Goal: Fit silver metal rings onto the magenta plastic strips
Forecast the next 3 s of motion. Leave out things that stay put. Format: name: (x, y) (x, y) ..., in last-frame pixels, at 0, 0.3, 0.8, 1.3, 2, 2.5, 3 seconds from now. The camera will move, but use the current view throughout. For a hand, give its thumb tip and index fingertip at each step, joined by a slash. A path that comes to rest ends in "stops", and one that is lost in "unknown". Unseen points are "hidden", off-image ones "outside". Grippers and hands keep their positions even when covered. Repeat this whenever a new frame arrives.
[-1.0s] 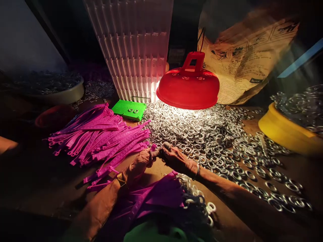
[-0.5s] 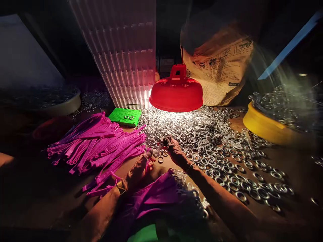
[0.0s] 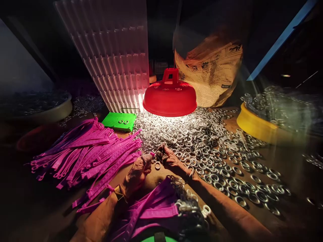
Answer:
magenta plastic strip: (152, 155) (154, 156) (158, 167) (170, 189) (171, 235) (163, 234) (166, 227)
silver metal ring: (160, 150) (160, 153) (162, 161) (171, 187) hidden hidden (172, 220)
left hand: (150, 156)/(153, 159) (155, 155)/(154, 162) (166, 172)/(159, 176) (169, 182)/(160, 193) (181, 238)/outside outside (175, 233)/outside
right hand: (155, 153)/(157, 153) (158, 155)/(157, 156) (159, 159)/(162, 162) (166, 198)/(166, 188) (179, 230)/(173, 236) outside (172, 241)/(171, 228)

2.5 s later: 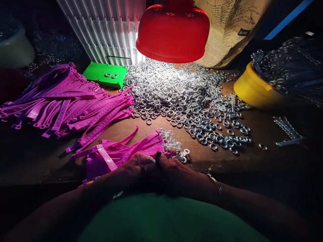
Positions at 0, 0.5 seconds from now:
left hand: (160, 166)/(157, 177) (162, 160)/(158, 170)
right hand: (162, 179)/(156, 171) (157, 168)/(157, 161)

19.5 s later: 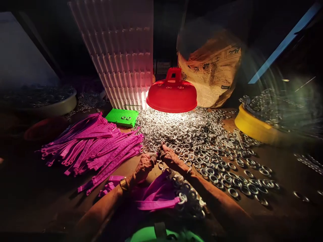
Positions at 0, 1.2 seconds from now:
magenta plastic strip: (153, 159) (160, 180)
left hand: (160, 157)/(154, 163) (167, 190)/(166, 202)
right hand: (160, 151)/(160, 154) (160, 210)/(160, 194)

